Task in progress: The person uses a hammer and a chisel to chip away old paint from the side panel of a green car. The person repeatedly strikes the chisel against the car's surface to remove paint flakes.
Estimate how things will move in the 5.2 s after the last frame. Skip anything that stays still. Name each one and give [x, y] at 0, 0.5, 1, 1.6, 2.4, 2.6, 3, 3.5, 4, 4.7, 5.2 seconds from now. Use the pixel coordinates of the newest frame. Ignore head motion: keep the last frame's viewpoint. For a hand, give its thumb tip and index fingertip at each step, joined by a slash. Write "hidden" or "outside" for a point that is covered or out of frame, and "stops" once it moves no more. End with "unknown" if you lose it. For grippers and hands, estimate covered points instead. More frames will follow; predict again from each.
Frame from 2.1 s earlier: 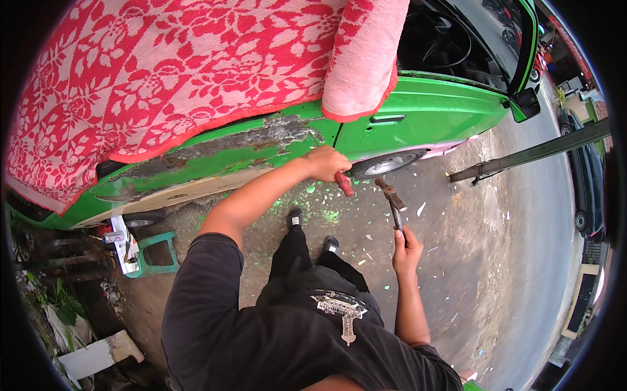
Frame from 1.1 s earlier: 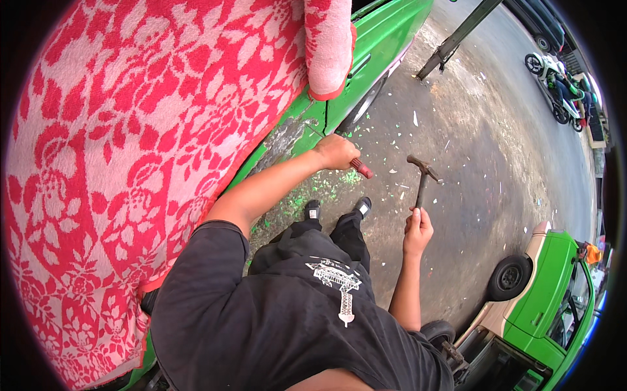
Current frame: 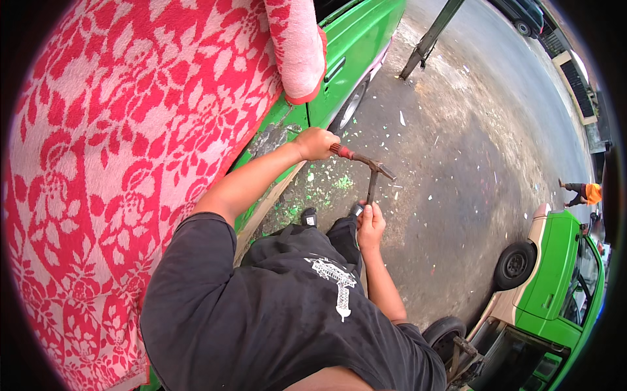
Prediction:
red-handled chisel: [338, 150] [342, 142] [332, 138] [331, 151] [339, 142] [339, 148] [335, 143] [332, 144] [329, 139] [329, 146] [338, 142]
metal hammer: [372, 184] [384, 170] [402, 154] [386, 145] [411, 159] [378, 167] [399, 168] [403, 169] [412, 162] [398, 154] [397, 155]
left hand: [332, 151]/[329, 149] [337, 143]/[334, 140] [334, 141]/[328, 136] [335, 147]/[325, 147] [337, 142]/[333, 141] [335, 145]/[333, 144] [334, 143]/[330, 140] [332, 143]/[328, 141] [331, 140]/[323, 137] [333, 144]/[324, 143] [333, 144]/[330, 141]
right hand: [373, 205]/[365, 201] [382, 192]/[374, 190] [389, 175]/[381, 173] [394, 166]/[386, 165] [402, 176]/[395, 180] [387, 182]/[383, 186] [394, 183]/[387, 186] [391, 183]/[387, 185] [391, 178]/[387, 180] [400, 174]/[395, 179] [401, 177]/[395, 182]

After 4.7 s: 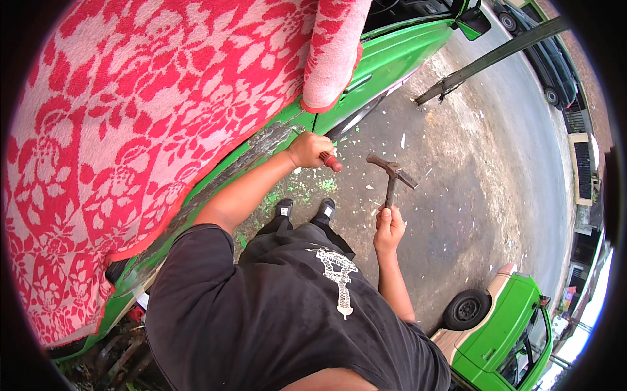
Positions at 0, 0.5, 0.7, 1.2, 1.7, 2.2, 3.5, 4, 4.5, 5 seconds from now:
red-handled chisel: [327, 158] [337, 156] [339, 153] [332, 158] [335, 160] [332, 160] [344, 156] [346, 151] [341, 154] [335, 167]
metal hammer: [390, 189] [389, 189] [397, 201] [384, 191] [383, 190] [372, 197] [390, 191] [380, 195] [372, 192] [386, 200]
right hand: [385, 209]/[379, 210] [385, 210]/[378, 212] [380, 216]/[373, 217] [377, 211]/[370, 213] [377, 211]/[370, 213] [370, 217]/[368, 215] [386, 210]/[377, 215] [372, 214]/[362, 216] [369, 212]/[360, 215] [378, 221]/[369, 223]

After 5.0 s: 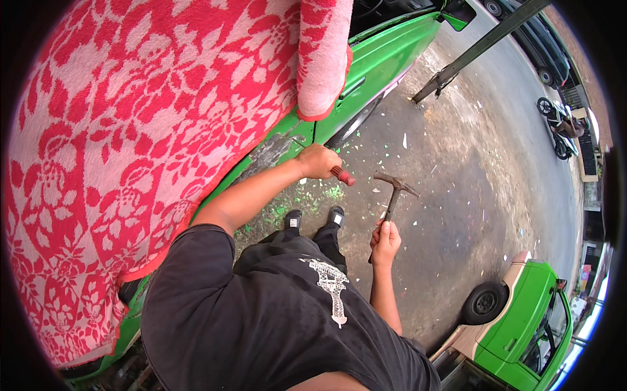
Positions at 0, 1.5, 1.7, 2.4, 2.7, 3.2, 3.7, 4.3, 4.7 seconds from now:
red-handled chisel: [339, 173] [338, 162] [337, 166] [349, 159] stops
metal hammer: [393, 201] [370, 203] [400, 208] [409, 201] [405, 201] [388, 202] [389, 203] [386, 202] [400, 201]
left hand: [334, 171]/[332, 169] [335, 164]/[332, 161] stops
right hand: [386, 222]/[378, 225] [370, 221]/[362, 223] [388, 226]/[380, 227] [398, 219]/[387, 220] [394, 219]/[383, 219] [382, 221]/[372, 220] [383, 222]/[374, 221] [380, 220]/[373, 217] [392, 222]/[384, 217]

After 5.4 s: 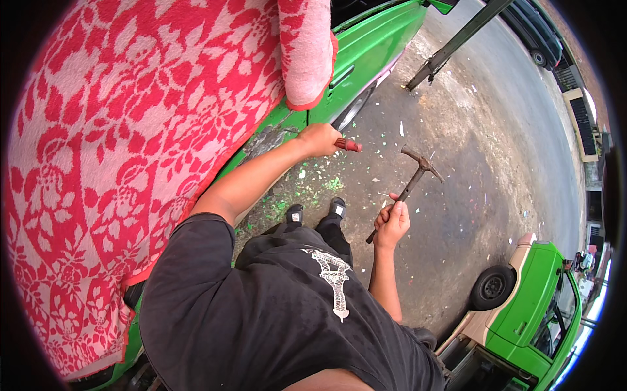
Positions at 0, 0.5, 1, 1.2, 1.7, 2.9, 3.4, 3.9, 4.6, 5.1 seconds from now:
red-handled chisel: [343, 144] [338, 154] [336, 155] [334, 152] [332, 159] [332, 151] [336, 149] [338, 147] [338, 141] [339, 150]
metal hammer: [410, 184] [405, 187] [398, 194] [368, 189] [405, 197] [403, 194] [408, 185] [394, 181] [408, 177] [414, 177]
right hand: [395, 202]/[386, 196] [397, 208]/[387, 203] [391, 215]/[383, 208] [369, 210]/[364, 204] [396, 217]/[389, 210] [381, 211]/[374, 204] [398, 208]/[392, 200] [388, 205]/[382, 198] [392, 196]/[386, 189] [405, 198]/[397, 193]

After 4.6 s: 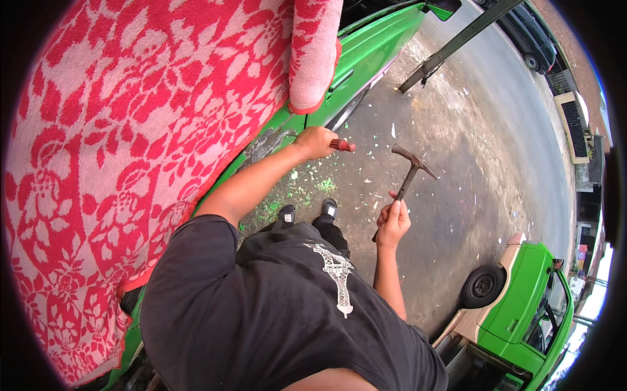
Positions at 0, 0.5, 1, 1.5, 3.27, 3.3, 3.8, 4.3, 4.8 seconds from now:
metal hammer: [407, 182] [412, 181] [396, 179] [398, 173] [401, 177] [401, 177] [401, 177] [397, 174] [396, 174]
left hand: [335, 146]/[332, 144] [334, 156]/[330, 153] [338, 151]/[333, 149] [338, 149]/[333, 148] [346, 153]/[342, 152] [346, 153]/[342, 152] [348, 154]/[341, 149] [341, 153]/[339, 150] [340, 148]/[339, 146]

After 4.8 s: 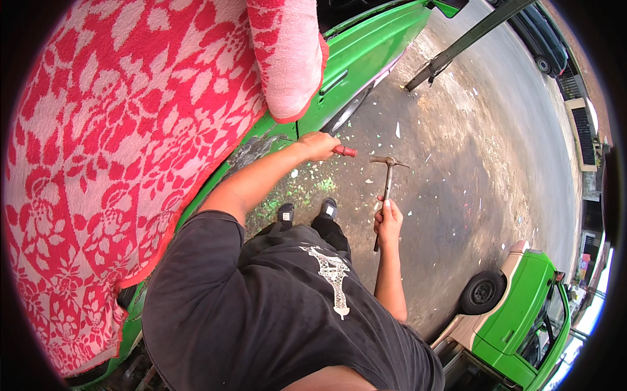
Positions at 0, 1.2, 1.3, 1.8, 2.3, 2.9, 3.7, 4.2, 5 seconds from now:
red-handled chisel: [340, 150] [341, 146] [340, 145] [340, 140] [339, 135] [336, 141] [336, 141] [323, 141] [324, 165]
metal hammer: [388, 182] [376, 172] [386, 172] [378, 162] [398, 153] [399, 157] [385, 162] [387, 162] [390, 174]
left hand: [331, 152]/[331, 150] [332, 149]/[331, 146] [332, 148]/[331, 145] [331, 143]/[330, 141] [331, 139]/[330, 136] [329, 145]/[329, 142] [328, 146]/[326, 143] [319, 147]/[315, 143] [326, 159]/[317, 159]
right hand: [387, 200]/[379, 198] [379, 187]/[369, 185] [388, 188]/[377, 185] [381, 176]/[371, 174] [391, 163]/[379, 161] [400, 170]/[390, 169] [382, 176]/[377, 168] [387, 174]/[383, 166] [391, 192]/[387, 181]

